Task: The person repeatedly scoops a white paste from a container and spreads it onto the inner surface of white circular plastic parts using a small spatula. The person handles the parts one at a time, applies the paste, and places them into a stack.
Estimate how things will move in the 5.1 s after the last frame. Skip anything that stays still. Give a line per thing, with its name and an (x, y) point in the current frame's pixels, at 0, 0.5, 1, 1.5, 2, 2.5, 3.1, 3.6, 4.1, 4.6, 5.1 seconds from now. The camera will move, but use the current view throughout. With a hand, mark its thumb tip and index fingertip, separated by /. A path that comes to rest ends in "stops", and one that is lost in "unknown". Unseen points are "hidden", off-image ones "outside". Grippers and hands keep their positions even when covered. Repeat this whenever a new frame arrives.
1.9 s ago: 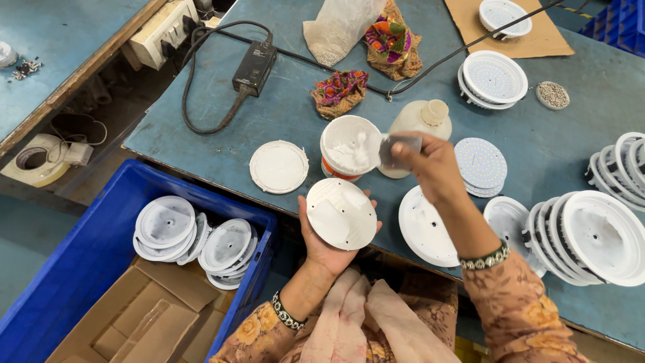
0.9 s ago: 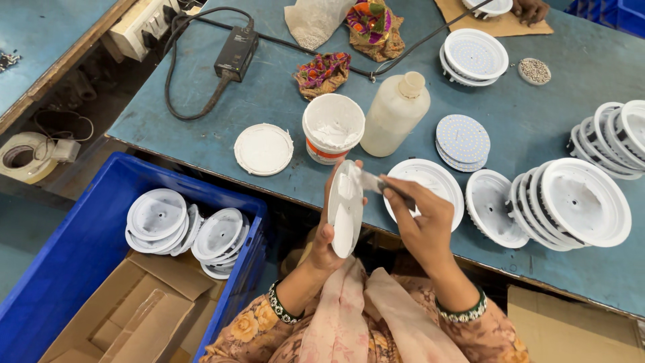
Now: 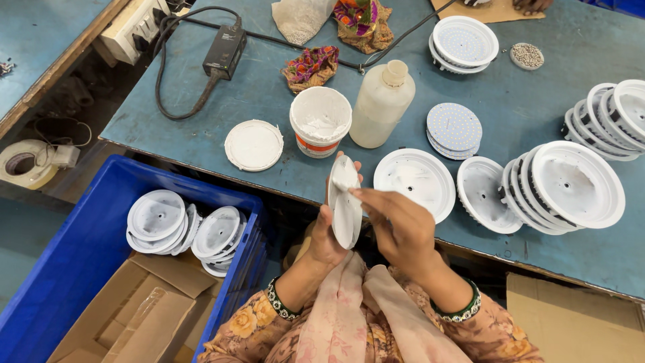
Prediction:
small flat metal spatula: (349, 190) (365, 177) (367, 176) (363, 223) (379, 196) (379, 214) (401, 206) (429, 208) (415, 207) (422, 210) (487, 198)
round LED board: (345, 203) (346, 204) (349, 206) (339, 198) (355, 204) (365, 204) (375, 198) (388, 199) (395, 204) (392, 196) (428, 186)
left hand: (320, 211)/(340, 157) (316, 206)/(344, 158) (312, 200)/(348, 159) (307, 186)/(338, 158) (325, 191)/(354, 159) (339, 191)/(364, 159) (352, 183)/(378, 155) (370, 190)/(387, 156) (373, 189)/(399, 161) (366, 176)/(395, 152) (438, 212)/(441, 163)
right hand: (367, 205)/(361, 191) (392, 194)/(380, 180) (395, 187)/(386, 175) (383, 238)/(373, 226) (404, 207)/(396, 194) (405, 229)/(393, 214) (423, 224)/(415, 210) (448, 222)/(443, 208) (443, 220)/(436, 203) (443, 218)/(437, 205) (497, 200)/(497, 192)

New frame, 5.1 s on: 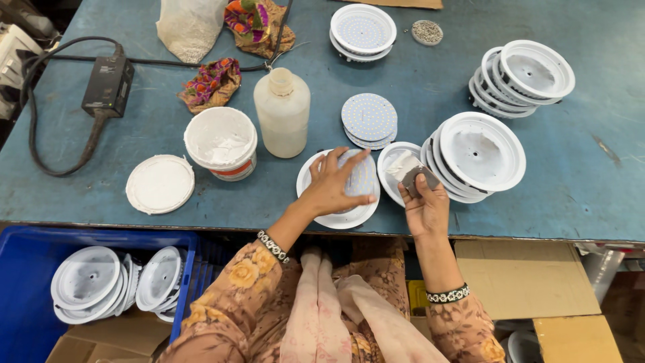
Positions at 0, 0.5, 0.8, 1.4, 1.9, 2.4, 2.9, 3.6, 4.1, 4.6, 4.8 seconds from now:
small flat metal spatula: (414, 176) (435, 182) (483, 214) (502, 245) (504, 216) (510, 230) (421, 208) (317, 191) (324, 186) (334, 196) (337, 197)
round LED board: (358, 177) (339, 188) (345, 161) (375, 18) (363, 27) stops
white round plastic housing: (338, 189) (340, 189) (348, 162) (376, 19) (363, 29) stops
white round plastic housing: (482, 151) (482, 151) (482, 151) (482, 151) (482, 151) (483, 143) (352, 207) (324, 204) stops
left hand: (369, 202)/(364, 152) (339, 226)/(351, 216) (352, 194)/(357, 185) (381, 39)/(384, 35) (456, 124)/(441, 114) (448, 112)/(447, 104) (317, 179)/(314, 174) (295, 185)/(297, 180) stops
right hand: (422, 176)/(422, 169) (449, 191)/(448, 184) (495, 218)/(493, 211) (515, 248)/(512, 230) (518, 223)/(516, 211) (524, 240)/(526, 231) (431, 216)/(429, 205) (329, 207)/(312, 196) (339, 194)/(323, 186) (354, 201)/(338, 197) (360, 207)/(342, 200)

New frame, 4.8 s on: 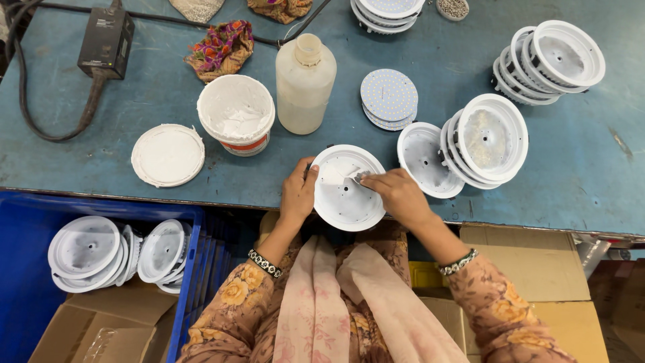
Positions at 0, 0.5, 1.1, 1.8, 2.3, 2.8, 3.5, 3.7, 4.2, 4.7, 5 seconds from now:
small flat metal spatula: (358, 177) (358, 195) (360, 216) (359, 209) (331, 171) (354, 212) (348, 212) (380, 178) (391, 180) (371, 183) (369, 195)
white round plastic housing: (348, 188) (349, 189) (349, 189) (351, 188) (349, 184) (351, 183) (351, 185) (349, 173) (356, 186) stops
left hand: (315, 165)/(316, 161) (315, 166)/(316, 162) (315, 166)/(316, 162) (316, 165)/(317, 162) (315, 161)/(318, 156) (315, 160)/(318, 156) (315, 163)/(317, 161) (312, 169)/(309, 163) (329, 178)/(315, 171) (327, 171)/(323, 160) (326, 171)/(321, 161)
right hand: (381, 188)/(363, 181) (380, 204)/(361, 195) (383, 223)/(364, 214) (380, 218)/(363, 208) (344, 178)/(330, 171) (376, 218)/(355, 216) (371, 222)/(350, 213) (392, 186)/(385, 175) (391, 184)/(387, 175) (387, 196)/(373, 185) (391, 202)/(374, 192)

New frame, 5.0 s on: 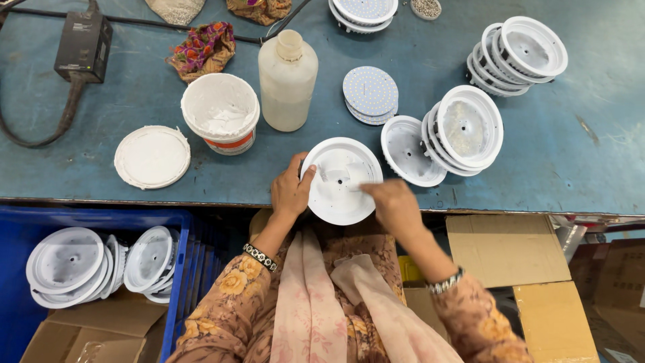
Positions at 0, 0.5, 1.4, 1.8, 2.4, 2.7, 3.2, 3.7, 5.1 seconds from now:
small flat metal spatula: (356, 188) (356, 201) (443, 177) (444, 182) (356, 105) (230, 90) (224, 111) (257, 104) (301, 188)
white round plastic housing: (341, 180) (341, 181) (345, 146) stops
round LED board: (370, 91) (370, 91) (370, 91) (383, 85) (235, 213) (240, 182) (234, 154) (234, 176) (263, 171)
left hand: (313, 166)/(308, 156) (312, 165)/(308, 155) (383, 116)/(389, 64) (397, 108)/(394, 56) (196, 215)/(227, 180) (196, 183)/(229, 162) (186, 154)/(227, 135) (183, 182)/(223, 148) (247, 200)/(240, 124)
right hand: (378, 195)/(361, 185) (374, 210)/(358, 199) (453, 184)/(452, 178) (455, 187)/(454, 181) (376, 110)/(367, 97) (234, 93)/(230, 88) (234, 111)/(226, 107) (263, 108)/(254, 98) (332, 208)/(316, 187)

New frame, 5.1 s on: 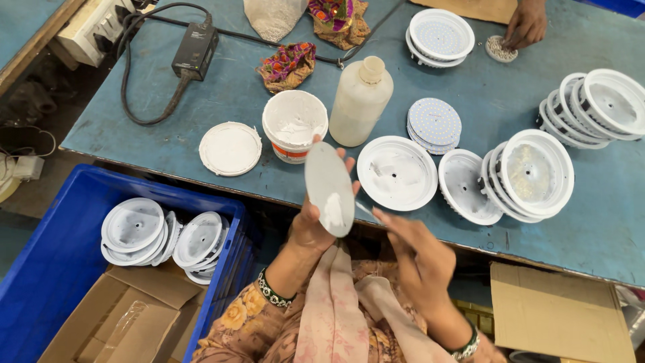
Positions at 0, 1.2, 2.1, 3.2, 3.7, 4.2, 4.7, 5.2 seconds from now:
small flat metal spatula: (366, 211) (356, 204) (295, 106) (309, 124) (319, 110) (315, 129) (327, 157) (318, 199)
round LED board: (330, 189) (342, 196) (305, 192) (311, 171) (298, 168) (294, 173) (289, 178) (304, 193)
left hand: (320, 213)/(317, 143) (329, 215)/(328, 153) (275, 185)/(299, 168) (276, 162)/(307, 152) (261, 164)/(299, 143) (255, 170)/(280, 144) (242, 176)/(277, 146) (261, 181)/(303, 152)
right hand: (391, 235)/(381, 213) (384, 221)/(375, 205) (303, 104)/(298, 100) (317, 116)/(312, 126) (329, 113)/(317, 106) (323, 131)/(313, 125) (350, 159)/(341, 149) (347, 214)/(329, 204)

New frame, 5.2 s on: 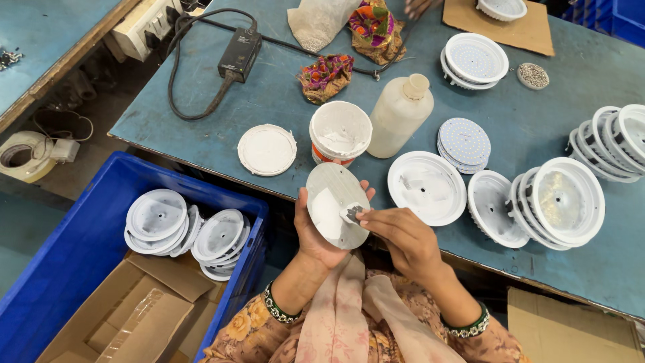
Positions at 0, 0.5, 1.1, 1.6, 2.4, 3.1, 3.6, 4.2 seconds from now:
small flat metal spatula: (354, 214) (378, 224) (392, 246) (394, 250) (408, 214) (403, 223) (410, 208) (396, 208)
round LED board: (338, 206) (352, 214) (355, 211) (360, 214) (399, 235) (389, 228) (394, 234) (381, 223)
left hand: (298, 191)/(338, 165) (317, 195)/(352, 171) (325, 195)/(351, 174) (329, 193)/(357, 178) (394, 255)/(393, 183) (384, 244)/(385, 176) (392, 255)/(392, 181) (368, 228)/(384, 174)
right hand: (381, 231)/(366, 220) (404, 240)/(395, 229) (418, 262)/(406, 246) (423, 270)/(410, 256) (416, 243)/(411, 223) (427, 238)/(425, 224) (418, 222)/(418, 206) (420, 232)/(414, 217)

